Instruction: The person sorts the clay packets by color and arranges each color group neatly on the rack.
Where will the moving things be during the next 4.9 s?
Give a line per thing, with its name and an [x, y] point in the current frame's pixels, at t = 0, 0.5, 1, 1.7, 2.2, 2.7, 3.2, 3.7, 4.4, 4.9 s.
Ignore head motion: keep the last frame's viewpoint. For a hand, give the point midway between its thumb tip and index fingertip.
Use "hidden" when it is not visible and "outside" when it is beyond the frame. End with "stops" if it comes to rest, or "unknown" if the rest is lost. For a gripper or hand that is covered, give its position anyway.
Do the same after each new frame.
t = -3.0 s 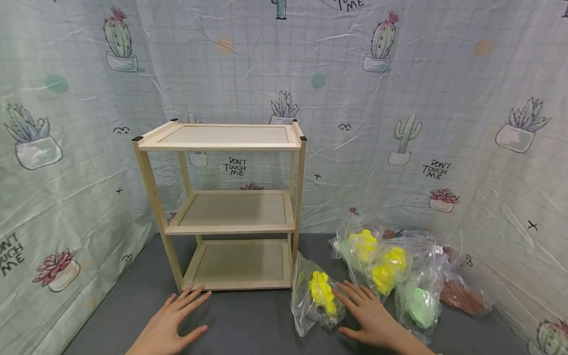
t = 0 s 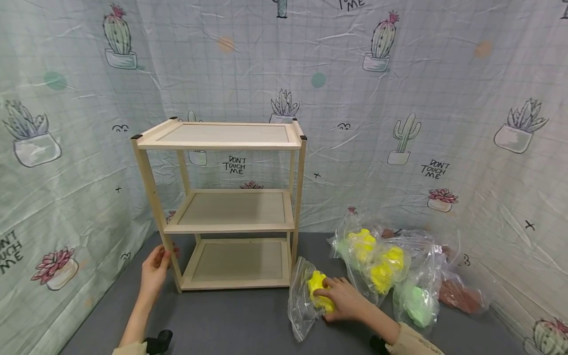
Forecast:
yellow clay in clear bag: [317, 292] [316, 292] [322, 286] [348, 241] [360, 202] [354, 151] [314, 112] [273, 115] [269, 127] [250, 124]
right hand: [317, 308] [316, 307] [323, 301] [346, 254] [361, 213] [355, 159] [315, 119] [270, 121] [272, 136] [246, 140]

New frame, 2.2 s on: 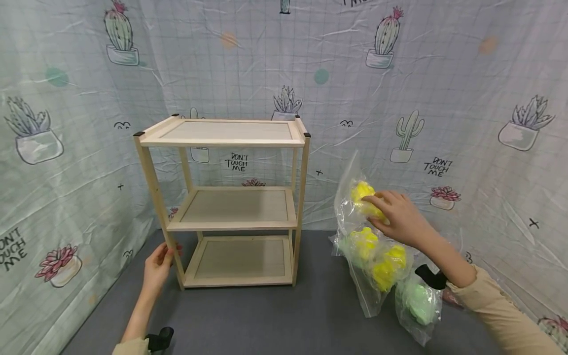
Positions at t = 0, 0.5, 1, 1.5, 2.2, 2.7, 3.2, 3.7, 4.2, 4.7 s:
yellow clay in clear bag: [363, 200] [358, 149] [317, 109] [275, 112] [272, 124] [253, 121] [214, 120] [194, 119] stops
right hand: [364, 211] [359, 157] [319, 117] [274, 118] [275, 133] [249, 137] [211, 139] [191, 140] [208, 145] [256, 169]

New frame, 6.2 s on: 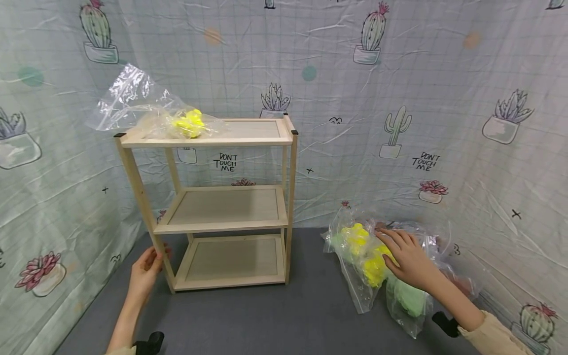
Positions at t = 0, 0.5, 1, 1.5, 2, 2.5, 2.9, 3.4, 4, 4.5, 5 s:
yellow clay in clear bag: [376, 266] [376, 266] [376, 269] [376, 270] [375, 270] [376, 269] [377, 262] [368, 223] [356, 187] [343, 135] [314, 102]
right hand: [378, 246] [374, 265] [371, 275] [368, 278] [369, 282] [369, 280] [369, 272] [367, 235] [365, 201] [358, 145] [327, 111]

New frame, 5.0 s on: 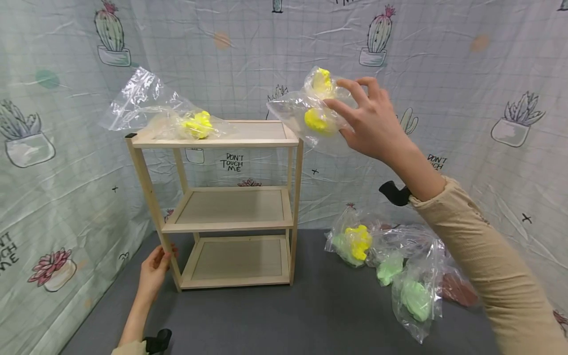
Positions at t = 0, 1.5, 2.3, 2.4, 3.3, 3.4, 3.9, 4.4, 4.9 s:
yellow clay in clear bag: [319, 104] [261, 121] [234, 120] stops
right hand: [332, 112] [266, 139] [238, 137] [236, 136] [266, 144] [274, 152] [318, 190] [347, 217] [355, 232]

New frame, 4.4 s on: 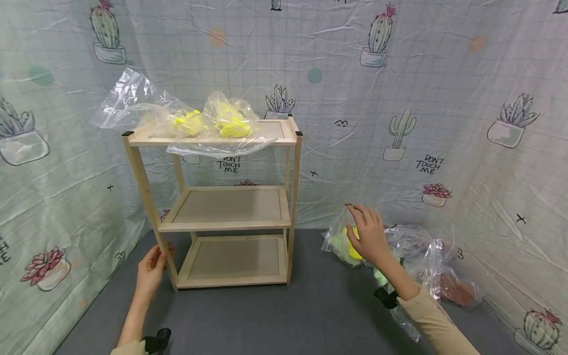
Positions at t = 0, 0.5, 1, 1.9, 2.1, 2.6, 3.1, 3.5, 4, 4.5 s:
yellow clay in clear bag: [353, 244] [353, 244] [354, 240] [353, 241] [353, 243] [350, 246] [347, 240] [346, 236] [348, 220] [353, 193]
right hand: [346, 217] [353, 231] [348, 238] [345, 247] [346, 249] [346, 251] [344, 243] [343, 238] [347, 221] [352, 193]

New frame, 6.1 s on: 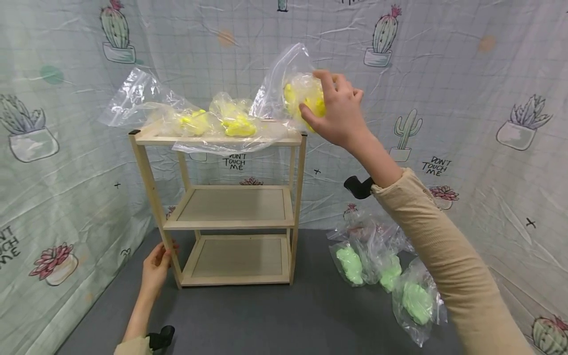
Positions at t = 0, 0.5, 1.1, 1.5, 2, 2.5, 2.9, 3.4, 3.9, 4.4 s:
yellow clay in clear bag: [303, 98] [280, 109] [281, 120] stops
right hand: [305, 89] [281, 96] [276, 115] [279, 126] [277, 128] [287, 132] [305, 157] [335, 204] [350, 231] [351, 252]

